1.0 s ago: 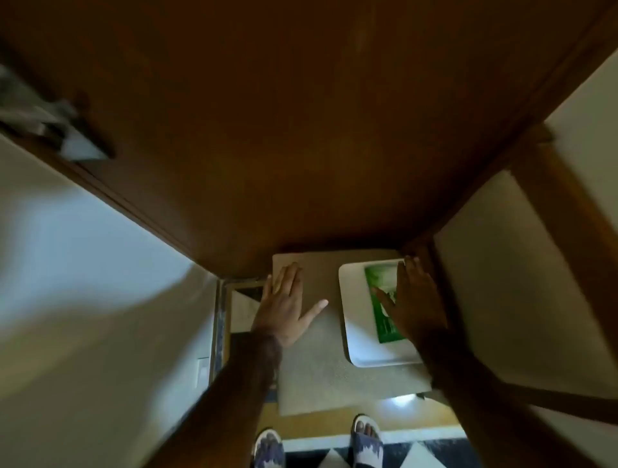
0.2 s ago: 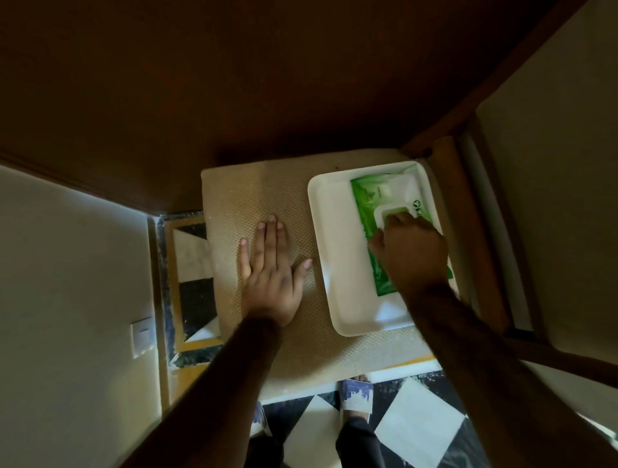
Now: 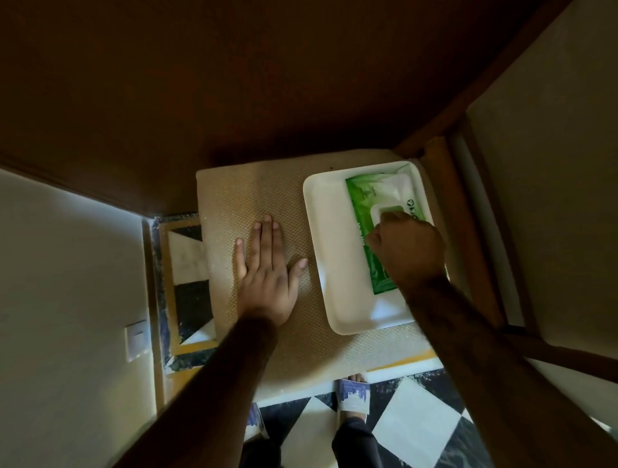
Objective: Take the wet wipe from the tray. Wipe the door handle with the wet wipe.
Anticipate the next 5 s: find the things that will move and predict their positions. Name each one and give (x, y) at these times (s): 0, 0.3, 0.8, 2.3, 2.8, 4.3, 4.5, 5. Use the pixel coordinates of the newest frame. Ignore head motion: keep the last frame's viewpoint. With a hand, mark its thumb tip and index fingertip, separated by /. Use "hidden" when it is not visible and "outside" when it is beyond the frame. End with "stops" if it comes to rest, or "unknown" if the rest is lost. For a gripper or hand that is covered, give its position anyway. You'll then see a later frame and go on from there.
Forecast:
white wet wipe: hidden (397, 227) (404, 227) (243, 102) hidden hidden hidden hidden
flip lid of the green wipe pack: (393, 218) (418, 215) (432, 215) hidden (403, 234) stops
left hand: (300, 258)/(272, 227) (307, 241)/(280, 217) (399, 225)/(382, 214) (222, 64)/(244, 83) unknown
right hand: (386, 250)/(394, 249) (422, 213)/(420, 205) (449, 212)/(436, 221) (269, 85)/(254, 85) unknown

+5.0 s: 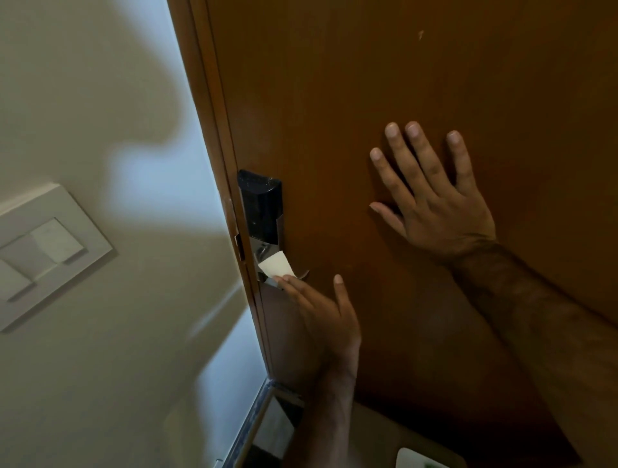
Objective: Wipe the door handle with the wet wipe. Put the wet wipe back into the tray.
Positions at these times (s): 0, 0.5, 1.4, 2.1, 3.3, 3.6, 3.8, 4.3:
white wet wipe: (276, 265) (270, 263) (269, 269) (271, 270) (367, 365) (390, 398) (410, 421) outside
left hand: (337, 272)/(282, 269) (334, 274)/(277, 266) (325, 266)/(276, 270) (336, 276)/(280, 269) (363, 360)/(368, 349) (378, 381)/(391, 391) (407, 411)/(403, 381) outside
right hand: (379, 199)/(384, 143) (380, 200)/(384, 144) (379, 200)/(384, 143) (380, 199)/(384, 142) (382, 360)/(375, 354) (406, 384)/(401, 379) (425, 420)/(425, 406) outside

